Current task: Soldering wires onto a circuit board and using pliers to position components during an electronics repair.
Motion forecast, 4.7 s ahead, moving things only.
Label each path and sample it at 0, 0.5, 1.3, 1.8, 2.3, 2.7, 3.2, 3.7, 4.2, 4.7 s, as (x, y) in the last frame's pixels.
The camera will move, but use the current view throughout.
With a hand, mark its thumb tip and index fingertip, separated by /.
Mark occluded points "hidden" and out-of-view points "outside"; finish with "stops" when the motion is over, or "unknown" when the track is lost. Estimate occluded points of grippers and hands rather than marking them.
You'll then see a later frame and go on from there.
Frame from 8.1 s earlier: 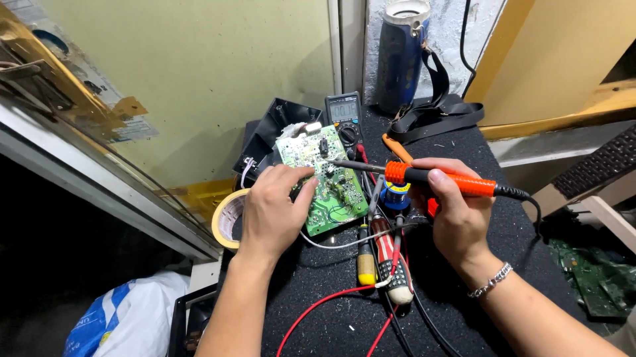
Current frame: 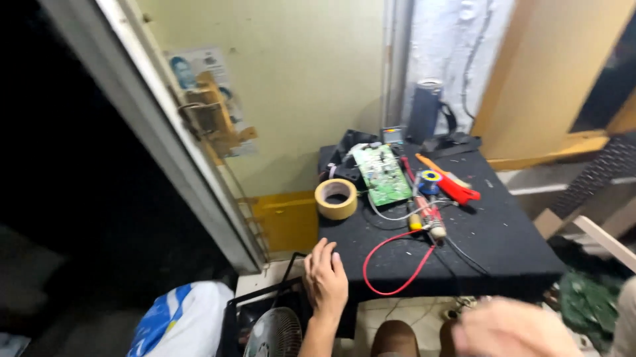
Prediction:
grey wire: (395, 219) (395, 219) (366, 221) (378, 216) (377, 224) (377, 237) (382, 247) (386, 243) (381, 236) (380, 240)
right hand: (503, 316)/(498, 298) (470, 204)/(462, 191) (426, 220)/(424, 214) (414, 218)/(415, 223) (399, 232)/(398, 237) (430, 221)/(428, 224) (440, 230)/(438, 230) (448, 225)/(444, 225) (443, 225)/(439, 227) (440, 228)/(437, 232)

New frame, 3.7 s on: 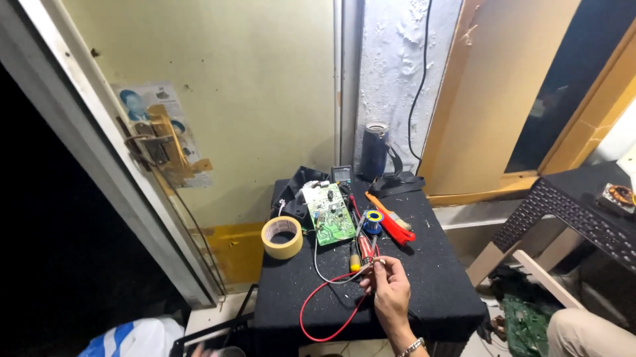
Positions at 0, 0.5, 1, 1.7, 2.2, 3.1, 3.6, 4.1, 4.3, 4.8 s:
grey wire: (324, 279) (318, 272) (318, 276) (314, 275) (312, 274) stops
left hand: (236, 334)/(231, 322) (366, 265)/(368, 263) (362, 267)/(362, 272) (363, 267)/(363, 269) (362, 267)/(364, 269) (357, 266)/(359, 265) (356, 266)/(357, 268) (355, 265)/(356, 268) (357, 265)/(357, 267) (355, 268)/(357, 273)
right hand: (377, 263)/(374, 262) (373, 262)/(371, 264) (371, 265)/(369, 268) (369, 266)/(367, 266) (369, 263)/(364, 263) (364, 266)/(362, 267) stops

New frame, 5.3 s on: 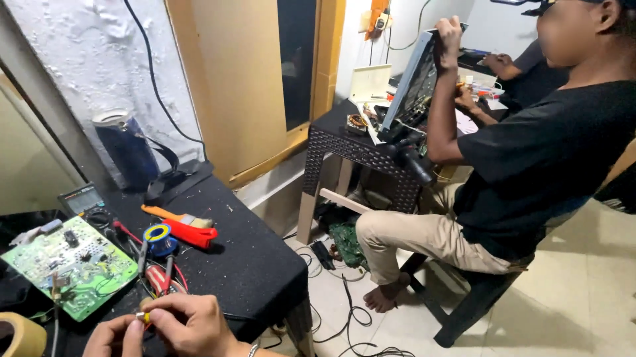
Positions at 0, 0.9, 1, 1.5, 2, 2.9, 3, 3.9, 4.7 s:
red-handled cutting pliers: (187, 232) (187, 232) (187, 232) (183, 236) (181, 213) (182, 244) (179, 247) (183, 237) (182, 243)
grey wire: (56, 335) outside outside outside outside outside outside outside outside
left hand: (136, 322)/(140, 321) (120, 318)/(132, 316) (115, 319)/(127, 317) (113, 327)/(114, 317) (108, 326)/(117, 318) (148, 266)/(154, 265) (151, 266)/(157, 265) (158, 265)/(161, 263) (164, 266)/(163, 272)
right hand: (152, 312)/(146, 308) outside outside (195, 247)/(193, 232) (192, 229)/(189, 222) (167, 255)/(163, 243) (165, 258)/(160, 245) (164, 259)/(165, 243) (169, 264)/(167, 250)

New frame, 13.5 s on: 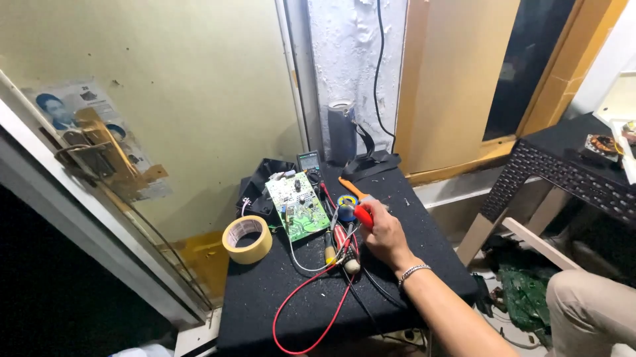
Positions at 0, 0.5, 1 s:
grey wire: (306, 270) (338, 253) (340, 245)

